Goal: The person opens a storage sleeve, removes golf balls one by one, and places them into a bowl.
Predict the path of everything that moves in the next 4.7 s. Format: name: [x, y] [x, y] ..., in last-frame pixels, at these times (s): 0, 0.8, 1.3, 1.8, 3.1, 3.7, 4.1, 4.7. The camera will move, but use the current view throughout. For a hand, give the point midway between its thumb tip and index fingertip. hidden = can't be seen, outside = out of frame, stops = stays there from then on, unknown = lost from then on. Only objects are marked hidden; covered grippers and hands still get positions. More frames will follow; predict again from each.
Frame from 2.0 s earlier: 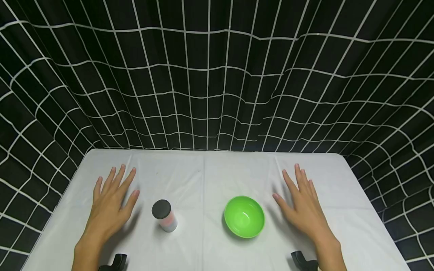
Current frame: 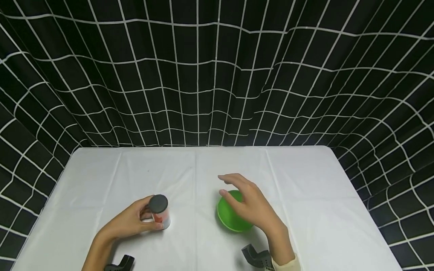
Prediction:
black round cap: [158, 203] [183, 207] [189, 209] [191, 214] [189, 217] stops
orange golf ball: [159, 214] [175, 209] [178, 210] [181, 214] [179, 216] stops
orange golf ball: [161, 219] [166, 212] [166, 212] [166, 215] [165, 216] stops
blue golf ball: hidden [155, 214] [152, 214] [152, 216] [150, 218] [149, 221] stops
right hand: [228, 181] [198, 201] [198, 205] [201, 210] [199, 213] stops

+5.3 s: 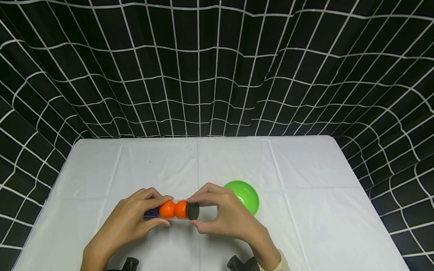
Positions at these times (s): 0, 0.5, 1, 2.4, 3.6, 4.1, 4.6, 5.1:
clear plastic storage sleeve: [167, 210] [166, 208] [167, 209] [160, 200] [160, 198] [158, 196] stops
orange golf ball: [181, 209] [181, 207] [182, 208] [173, 197] [172, 195] stops
orange golf ball: [167, 210] [166, 208] [168, 209] [158, 200] [157, 198] [156, 196] stops
blue golf ball: [153, 213] [152, 211] [153, 211] [145, 203] [143, 201] [142, 199] [142, 196] [141, 195]
left hand: [185, 205] [185, 203] [185, 204] [178, 196] [176, 194] [174, 190] stops
right hand: [201, 207] [201, 204] [203, 206] [200, 203] [201, 205] [197, 193] [200, 186] [198, 186]

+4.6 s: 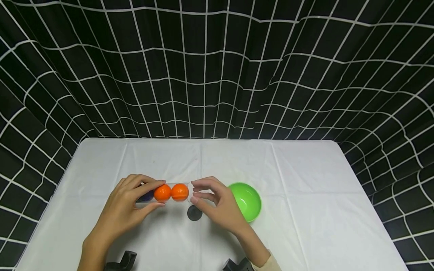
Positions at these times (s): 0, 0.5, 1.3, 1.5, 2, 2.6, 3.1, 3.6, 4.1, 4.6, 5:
orange golf ball: [180, 192] [178, 193] [193, 192] [202, 187] [222, 185] [237, 190] [237, 195] [238, 199] stops
orange golf ball: [162, 193] [162, 193] [173, 192] [164, 192] [164, 192] [165, 193] [165, 193] [166, 193] [169, 194] stops
blue golf ball: [146, 195] [145, 194] [156, 192] [148, 195] [149, 196] [150, 195] [149, 196] [151, 196] stops
left hand: [179, 189] [178, 188] [178, 188] [178, 189] [179, 189] [180, 189] [180, 189] [181, 190] [183, 191] [185, 192] [187, 192]
right hand: [204, 187] [201, 187] [205, 186] [212, 182] [230, 181] [243, 188] [242, 191] [243, 190] [233, 185] [216, 188] [211, 189]

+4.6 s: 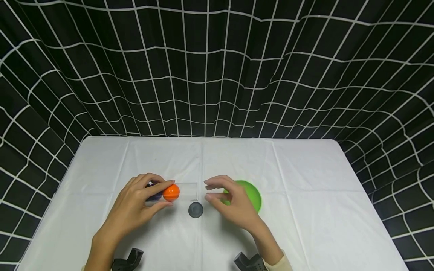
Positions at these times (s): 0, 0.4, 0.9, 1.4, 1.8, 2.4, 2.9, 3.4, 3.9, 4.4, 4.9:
orange golf ball: [171, 193] [172, 193] [171, 193] [190, 193] [198, 192] [212, 188] [233, 190] [238, 194] [233, 201] [242, 206] [242, 206]
blue golf ball: [155, 193] [155, 191] [154, 191] [172, 192] [179, 191] [154, 191] stops
right hand: [217, 186] [212, 187] [209, 188] [209, 188] [210, 187] [223, 184] [239, 186] [243, 190] [241, 193] [237, 188] [228, 185]

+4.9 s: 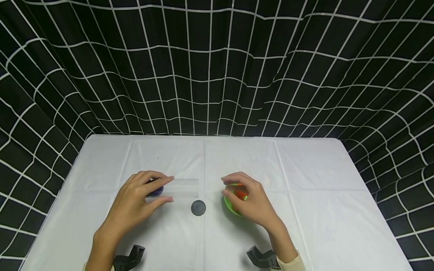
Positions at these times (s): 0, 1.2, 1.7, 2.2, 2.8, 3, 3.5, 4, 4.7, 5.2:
blue golf ball: [156, 188] [167, 188] [184, 190] [200, 192] [200, 193] [203, 191] [210, 188] [224, 183] [234, 186] [234, 191]
right hand: [231, 184] [216, 186] [213, 187] [212, 188] [212, 188] [215, 186] [221, 184] [233, 180] [240, 183] [239, 188]

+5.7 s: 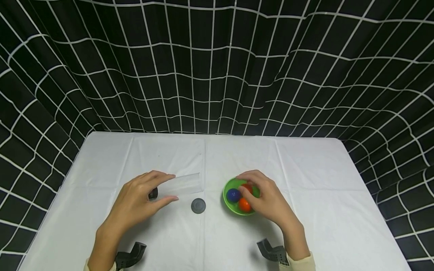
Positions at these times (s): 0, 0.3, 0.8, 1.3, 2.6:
clear plastic storage sleeve: [176, 186] [177, 185] [171, 185] [168, 186] [167, 188]
right hand: [246, 180] [248, 174] [249, 173] [252, 172] [259, 171]

